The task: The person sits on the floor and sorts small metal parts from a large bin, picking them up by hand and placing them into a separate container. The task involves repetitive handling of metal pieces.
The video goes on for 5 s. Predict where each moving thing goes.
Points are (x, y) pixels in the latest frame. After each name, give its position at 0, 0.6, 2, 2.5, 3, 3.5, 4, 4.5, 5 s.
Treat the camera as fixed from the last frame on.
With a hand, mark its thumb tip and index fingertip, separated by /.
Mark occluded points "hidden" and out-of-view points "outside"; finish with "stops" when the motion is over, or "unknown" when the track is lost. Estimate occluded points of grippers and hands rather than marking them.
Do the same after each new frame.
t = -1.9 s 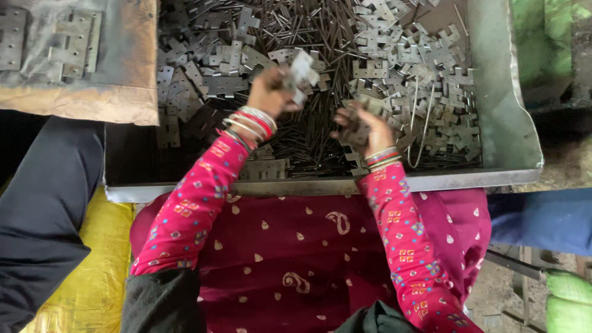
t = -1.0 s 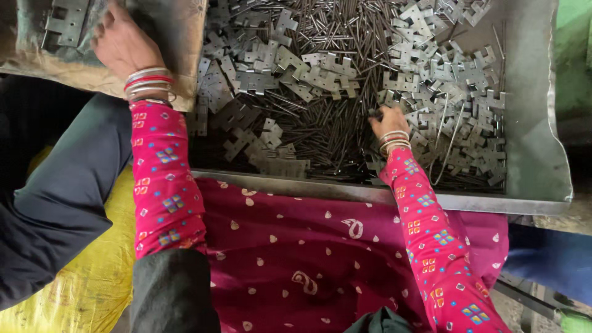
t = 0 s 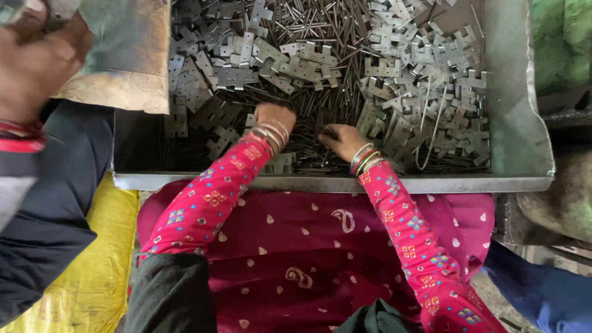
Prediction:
steel hinge leaf: (327, 133) (328, 170) (319, 182) (310, 189) (321, 181) (399, 152) (365, 130) (325, 147) (341, 142)
steel hinge leaf: hidden hidden hidden hidden hidden hidden hidden (312, 80) (307, 95)
left hand: (283, 124)/(280, 122) outside outside outside outside (329, 81)/(320, 74) (330, 134)/(329, 133) (295, 53)/(310, 79) (304, 91)/(304, 92)
right hand: (321, 134)/(325, 130) (319, 170)/(315, 165) (323, 174)/(330, 171) (321, 178)/(327, 172) (327, 172)/(332, 166) (395, 145)/(395, 142) (356, 139)/(362, 134) (335, 154)/(333, 148) (337, 152)/(340, 146)

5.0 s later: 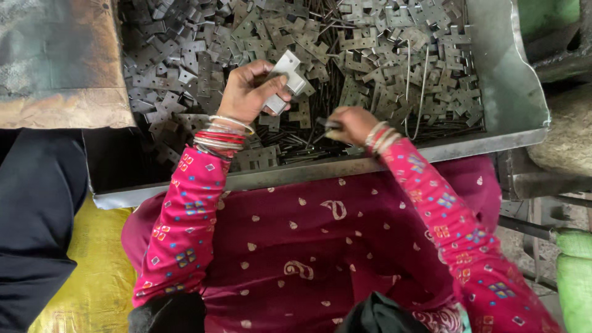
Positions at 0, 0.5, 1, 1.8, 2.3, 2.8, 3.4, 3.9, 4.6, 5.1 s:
steel hinge leaf: (330, 125) (332, 117) (241, 100) (7, 56) (7, 56) (7, 56) (7, 56) hidden hidden hidden
steel hinge leaf: (285, 81) (324, 117) (227, 97) (26, 56) (26, 56) (26, 56) (26, 56) hidden hidden hidden
steel hinge leaf: hidden hidden hidden (396, 104) (321, 128) (312, 146) (349, 125) (217, 1) hidden hidden
steel hinge leaf: hidden hidden hidden hidden hidden (295, 69) (333, 103) outside hidden hidden
steel hinge leaf: hidden hidden hidden hidden hidden hidden hidden hidden (385, 102) (426, 70)
left hand: (283, 77)/(283, 78) (340, 131)/(320, 105) (47, 36)/(45, 39) (300, 120)/(300, 113) (301, 121)/(300, 118) (267, 76)/(274, 53) (342, 119)/(334, 98) (211, 47)/(203, 19) (121, 2)/outside (286, 99)/(287, 85)
right hand: (327, 135)/(329, 129) (339, 97)/(328, 100) (331, 142)/(346, 124) (411, 93)/(401, 82) (322, 141)/(322, 133) (319, 154)/(315, 146) (356, 103)/(343, 105) (377, 101)/(386, 87) (379, 105)/(387, 93) (450, 85)/(458, 75)

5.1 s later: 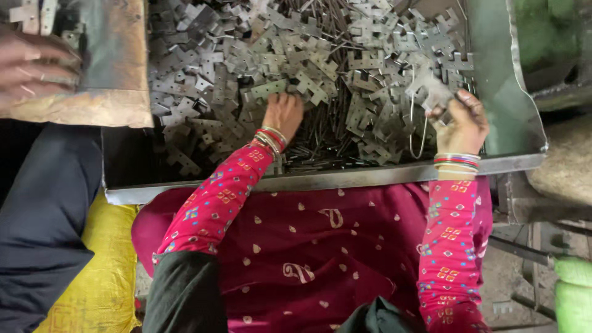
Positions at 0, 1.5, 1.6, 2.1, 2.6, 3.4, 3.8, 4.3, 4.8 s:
steel hinge leaf: (431, 89) (335, 142) (336, 119) (325, 115) (240, 96) (61, 55) stops
steel hinge leaf: (270, 90) (327, 139) (330, 111) (328, 110) (246, 92) (74, 55) stops
steel hinge leaf: hidden hidden hidden hidden hidden (422, 91) (333, 121) (318, 138) (370, 128)
steel hinge leaf: hidden hidden hidden hidden hidden hidden (246, 69) (268, 61) (318, 98)
left hand: (294, 111)/(295, 98) (329, 141)/(325, 125) (318, 128)/(319, 118) (317, 121)/(325, 110) (144, 29)/(140, 34) (262, 97)/(262, 84) (260, 95)/(259, 89) (258, 63)/(250, 41) (325, 103)/(321, 94)
right hand: (454, 104)/(462, 95) (344, 114)/(330, 116) (344, 115)/(335, 114) (375, 121)/(390, 111) (388, 116)/(394, 111) (431, 120)/(438, 101) (329, 129)/(328, 131) (313, 147)/(317, 141) (375, 120)/(363, 120)

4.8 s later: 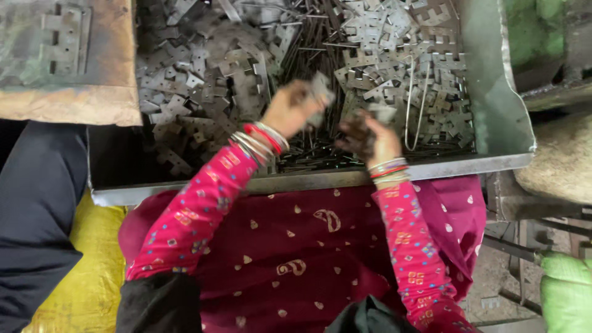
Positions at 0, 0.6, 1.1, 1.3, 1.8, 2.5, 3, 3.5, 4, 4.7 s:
steel hinge leaf: (368, 125) (301, 76) (187, 70) (139, 67) (10, 61) (10, 61) hidden hidden hidden hidden
steel hinge leaf: (317, 94) (306, 70) (196, 66) (149, 64) (26, 59) (26, 59) hidden hidden hidden hidden
steel hinge leaf: hidden hidden (381, 105) (370, 113) (393, 111) (322, 127) (315, 136) (321, 119) (350, 125) hidden
steel hinge leaf: hidden hidden hidden hidden hidden (290, 96) (292, 99) (290, 80) (313, 83) hidden
left hand: (324, 100)/(319, 91) (296, 88)/(295, 70) (52, 21)/(55, 28) (20, 40)/(6, 22) (282, 102)/(283, 90) (285, 103)/(285, 84) (294, 129)/(291, 103) (280, 75)/(277, 53) (321, 96)/(311, 79) (139, 14)/(139, 13)
right hand: (372, 117)/(361, 117) (367, 137)/(381, 126) (381, 111)/(392, 111) (382, 111)/(388, 110) (425, 104)/(421, 106) (326, 134)/(329, 130) (318, 148)/(319, 137) (314, 128)/(316, 121) (365, 102)/(351, 106) (374, 122)/(381, 109)

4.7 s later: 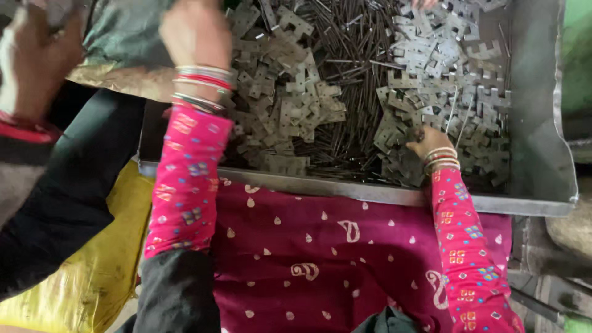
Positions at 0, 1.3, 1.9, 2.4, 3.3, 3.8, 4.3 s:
steel hinge leaf: (415, 135) (413, 127) (370, 119) (338, 114) hidden hidden hidden
steel hinge leaf: hidden (323, 101) (343, 80) hidden hidden hidden hidden
left hand: (209, 18)/(209, 17) (321, 102)/(315, 100) (318, 89)/(318, 74) (376, 139)/(378, 125) (388, 161)/(397, 147) (348, 115)/(361, 100) (178, 25)/(173, 7)
right hand: (407, 145)/(417, 133) (400, 122)/(393, 123) (333, 164)/(334, 162) (322, 172)/(324, 167) (348, 183)/(354, 175) (356, 153)/(366, 145) (378, 152)/(383, 149)

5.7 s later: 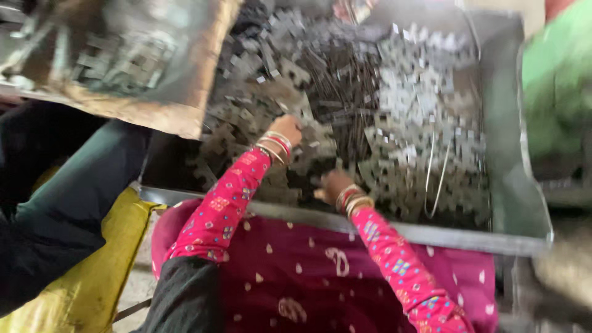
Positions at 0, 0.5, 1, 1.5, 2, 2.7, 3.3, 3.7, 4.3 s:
steel hinge leaf: (319, 182) (349, 174) (388, 163) (370, 146) (342, 94) hidden hidden hidden hidden
steel hinge leaf: hidden (339, 121) (343, 95) (365, 126) (344, 89) hidden hidden hidden hidden
steel hinge leaf: hidden hidden hidden hidden hidden hidden (352, 163) (375, 144) (395, 159)
steel hinge leaf: hidden hidden hidden hidden hidden hidden (331, 136) (333, 123) (347, 151)
left hand: (298, 131)/(298, 126) (333, 107)/(333, 127) (339, 94)/(341, 90) (364, 150)/(358, 141) (332, 119)/(330, 102) (228, 62)/(215, 55) (327, 155)/(328, 157) (322, 134)/(326, 124) (346, 158)/(345, 148)
right hand: (315, 195)/(327, 186) (326, 191)/(325, 180) (405, 138)/(391, 141) (387, 128)/(359, 134) (364, 172)/(368, 151) (363, 174)/(366, 160) (355, 172)/(358, 158) (386, 140)/(379, 142) (390, 146)/(382, 146)

